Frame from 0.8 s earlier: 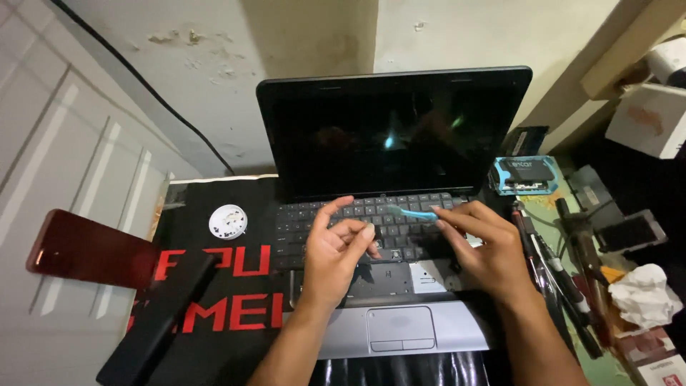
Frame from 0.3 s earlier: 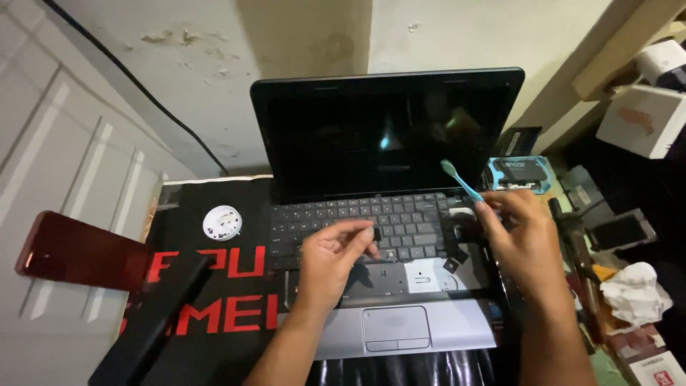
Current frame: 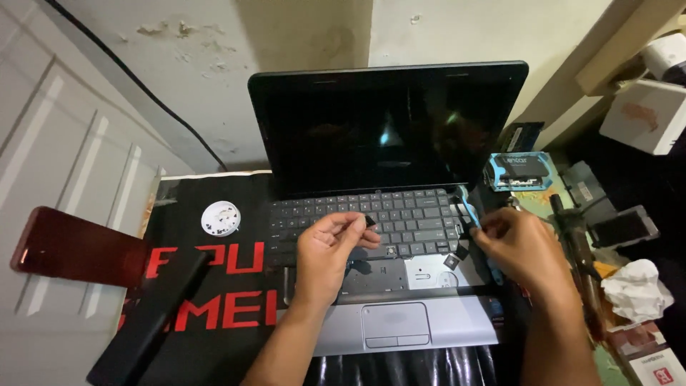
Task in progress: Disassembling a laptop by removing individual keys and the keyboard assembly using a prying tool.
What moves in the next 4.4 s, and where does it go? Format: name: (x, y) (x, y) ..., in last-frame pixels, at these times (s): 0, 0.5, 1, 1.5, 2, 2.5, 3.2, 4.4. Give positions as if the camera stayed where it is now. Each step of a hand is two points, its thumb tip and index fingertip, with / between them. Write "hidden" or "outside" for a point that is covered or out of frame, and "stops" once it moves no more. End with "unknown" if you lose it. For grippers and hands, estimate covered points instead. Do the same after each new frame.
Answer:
blue toothbrush: (475, 220) (470, 236) stops
small black keycap: (370, 221) (390, 247) (388, 255) (367, 240) stops
left hand: (362, 222)/(367, 219) (392, 248)/(378, 212) (393, 245)/(383, 220) (336, 226)/(350, 216) (339, 232)/(353, 224) (355, 242)/(357, 225) stops
right hand: (473, 240)/(479, 231) (432, 232)/(427, 215) (395, 261)/(391, 249) (371, 240)/(369, 243) (377, 242)/(374, 236) (375, 260)/(375, 263) stops

